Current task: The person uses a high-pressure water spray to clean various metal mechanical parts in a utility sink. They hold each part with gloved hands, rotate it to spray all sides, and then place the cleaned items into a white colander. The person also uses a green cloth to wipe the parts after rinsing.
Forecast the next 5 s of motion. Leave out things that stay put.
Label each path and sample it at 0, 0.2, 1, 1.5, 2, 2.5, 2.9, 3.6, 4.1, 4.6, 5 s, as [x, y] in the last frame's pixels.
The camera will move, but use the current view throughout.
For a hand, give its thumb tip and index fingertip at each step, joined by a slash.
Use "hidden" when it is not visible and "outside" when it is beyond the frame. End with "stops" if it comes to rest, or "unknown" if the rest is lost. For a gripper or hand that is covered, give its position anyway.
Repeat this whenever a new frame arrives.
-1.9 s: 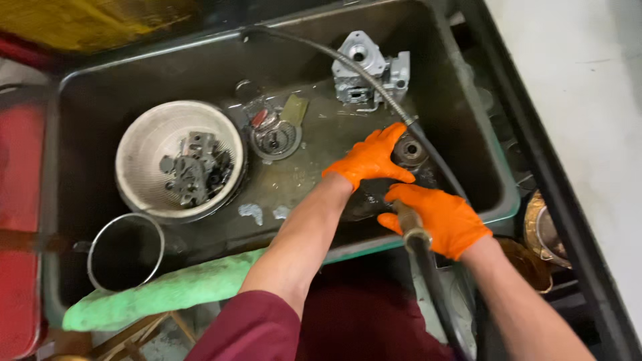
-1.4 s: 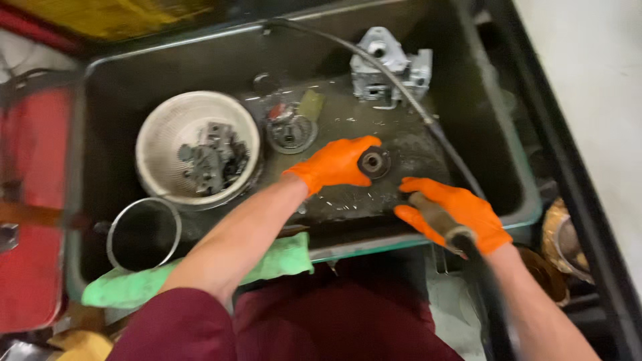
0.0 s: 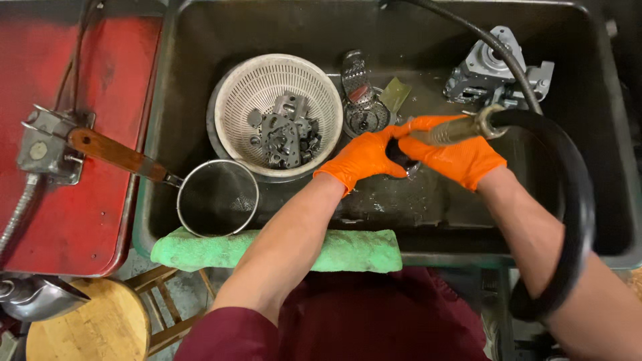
round metal pump head with four outlet fittings: [399, 153] [401, 154] [400, 154] [392, 154] [392, 153] [394, 154] [401, 153] [395, 157] [398, 158] [408, 153] [401, 136]
hose-fed cleaning brush with beige handle: [449, 131] [459, 135] [442, 134] [448, 142] [450, 133] [450, 138] [454, 128] [445, 144] [440, 132] [504, 160] [515, 170]
left hand: [413, 181]/[406, 138] [408, 182]/[405, 141] [411, 185]/[404, 141] [406, 187]/[401, 146] [403, 179]/[401, 140] [406, 179]/[399, 138] [407, 180]/[398, 141] [404, 182]/[397, 141] [400, 179]/[405, 128] [412, 180]/[423, 126] [416, 143]/[408, 122]
right hand: [402, 151]/[398, 144] [414, 151]/[413, 150] [394, 153]/[395, 144] [387, 160]/[391, 152] [392, 146]/[394, 147] [399, 151]/[394, 145] [409, 134]/[402, 133] [403, 161]/[397, 152] [413, 138]/[414, 148] [458, 157]/[447, 151] [464, 160]/[460, 144]

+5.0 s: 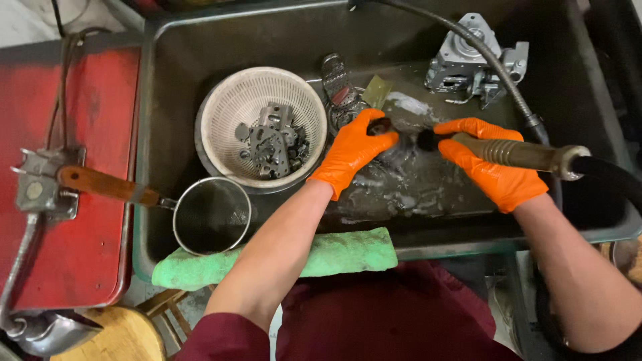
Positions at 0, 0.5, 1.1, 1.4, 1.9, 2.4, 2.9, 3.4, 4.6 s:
round metal pump head with four outlet fittings: [381, 130] [380, 119] [377, 115] [373, 117] [384, 126] [383, 112] [382, 108] [387, 103] [376, 118]
hose-fed cleaning brush with beige handle: [495, 151] [519, 162] [523, 182] [440, 181] [445, 214] [427, 210] [473, 202] [488, 190] [481, 192]
left hand: [396, 136]/[387, 116] [355, 98]/[366, 104] [351, 93]/[368, 115] [366, 108]/[371, 105] [363, 106]/[374, 109] [350, 103]/[364, 114] [356, 100]/[365, 97] [369, 98]/[368, 84] [342, 83]/[369, 84]
right hand: [444, 147]/[439, 132] [470, 131]/[461, 113] [467, 144]/[460, 118] [394, 151]/[388, 128] [406, 183]/[394, 169] [405, 169]/[405, 145] [415, 155]/[420, 135] [433, 141]/[440, 121] [423, 158]/[438, 130]

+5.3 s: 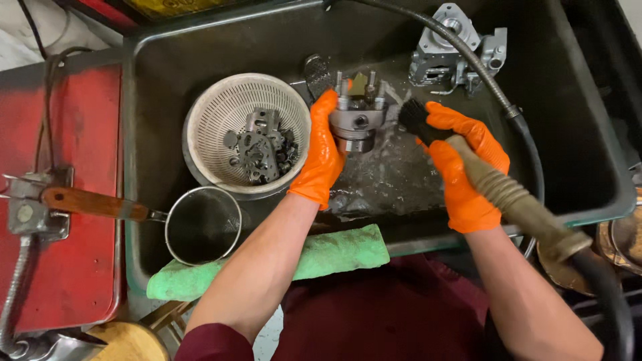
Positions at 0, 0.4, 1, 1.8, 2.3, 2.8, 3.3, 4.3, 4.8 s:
round metal pump head with four outlet fittings: [356, 119] [358, 107] [350, 108] [352, 108] [337, 108] [338, 113] [341, 108] [343, 102] [345, 101]
hose-fed cleaning brush with beige handle: [485, 178] [467, 190] [452, 180] [462, 160] [380, 219] [404, 242] [425, 195] [449, 188] [433, 168]
left hand: [330, 93]/[347, 85] [326, 87]/[369, 103] [324, 94]/[345, 99] [334, 79]/[345, 93] [304, 84]/[343, 99] [301, 87]/[340, 99] [309, 79]/[328, 89] [305, 82]/[345, 82] [309, 80]/[338, 85]
right hand: [442, 139]/[434, 121] [402, 154]/[413, 135] [398, 147]/[394, 131] [384, 134]/[385, 125] [345, 180]/[339, 154] [356, 193]/[351, 169] [405, 150]/[400, 129] [415, 141]/[416, 121] [417, 126]/[396, 122]

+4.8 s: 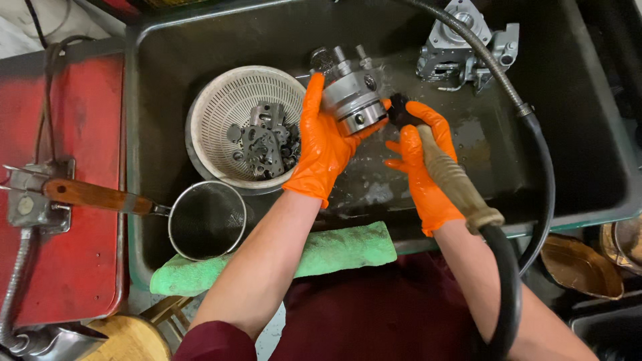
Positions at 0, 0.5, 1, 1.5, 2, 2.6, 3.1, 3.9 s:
round metal pump head with four outlet fittings: [354, 96] [348, 111] [359, 114] [358, 116] [359, 118] [376, 130] [372, 125] [344, 102]
hose-fed cleaning brush with beige handle: [441, 166] [460, 201] [442, 208] [458, 189] [418, 216] [457, 172] [433, 179] [455, 196]
left hand: [318, 74]/[347, 80] [322, 81]/[341, 83] [347, 85]/[343, 80] [346, 88]/[343, 77] [348, 86]/[344, 81] [343, 84]/[355, 78] [344, 82]/[389, 107] [317, 72]/[324, 91]
right hand: [428, 124]/[404, 119] [408, 164]/[396, 137] [384, 178]/[377, 152] [409, 159]/[398, 137] [375, 187]/[377, 148] [417, 130]/[408, 121] [405, 144]/[427, 117] [419, 146]/[423, 131]

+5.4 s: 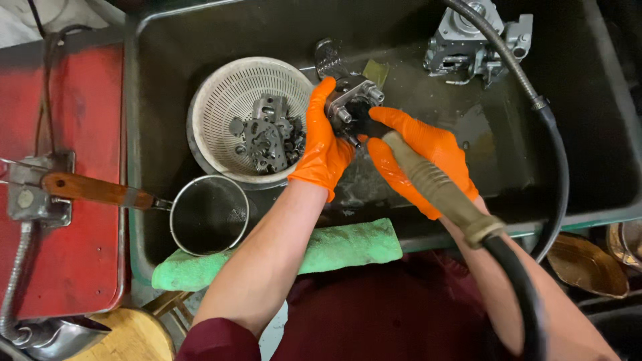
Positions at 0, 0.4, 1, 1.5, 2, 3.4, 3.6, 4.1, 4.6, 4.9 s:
hose-fed cleaning brush with beige handle: [423, 174] [492, 158] [481, 151] [482, 132] [459, 167] [458, 174] [446, 180] [444, 189] [446, 191] [454, 209]
left hand: [331, 79]/[347, 87] [334, 78]/[352, 86] [335, 77]/[358, 85] [345, 77]/[365, 86] [345, 76]/[368, 90] [334, 78]/[355, 85] [342, 77]/[361, 84] [332, 76]/[354, 86] [341, 78]/[360, 84] [337, 78]/[356, 81]
right hand: [391, 135]/[373, 116] [439, 120]/[424, 91] [438, 115]/[420, 91] [444, 93]/[422, 75] [430, 120]/[410, 100] [436, 144]/[408, 117] [420, 141]/[415, 109] [415, 148]/[412, 117] [426, 148]/[417, 121] [420, 158]/[416, 130]

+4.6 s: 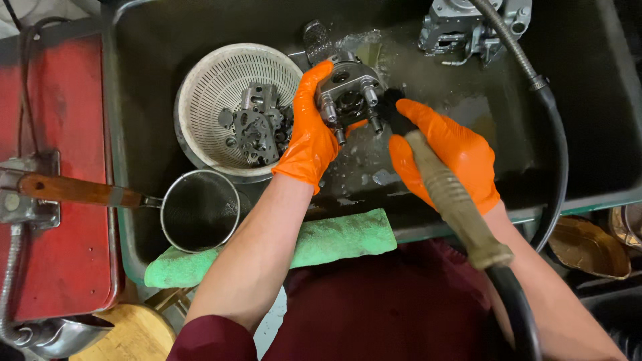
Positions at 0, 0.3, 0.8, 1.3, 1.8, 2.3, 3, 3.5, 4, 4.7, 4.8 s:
round metal pump head with four outlet fittings: [348, 94] [344, 93] [344, 91] [345, 91] [346, 94] [352, 94] [348, 95] [341, 91] [345, 82] [330, 71] [337, 70]
hose-fed cleaning brush with beige handle: [438, 179] [447, 199] [440, 195] [444, 194] [445, 193] [450, 179] [429, 170] [464, 192] [433, 182] [469, 197] [444, 181]
left hand: [327, 64]/[348, 69] [323, 64]/[344, 66] [325, 63]/[340, 66] [325, 64]/[342, 70] [324, 63]/[349, 70] [332, 67]/[353, 69] [326, 65]/[347, 70] [316, 63]/[334, 67] [311, 63]/[327, 58] [290, 58]/[313, 54] [298, 52]/[330, 53]
right hand: [418, 135]/[408, 107] [411, 146]/[405, 117] [408, 150]/[399, 117] [409, 150]/[401, 119] [410, 147]/[398, 123] [411, 139]/[402, 111] [407, 132]/[399, 110] [428, 144]/[414, 112] [386, 139]/[373, 108] [414, 156]/[395, 120] [385, 147]/[372, 128]

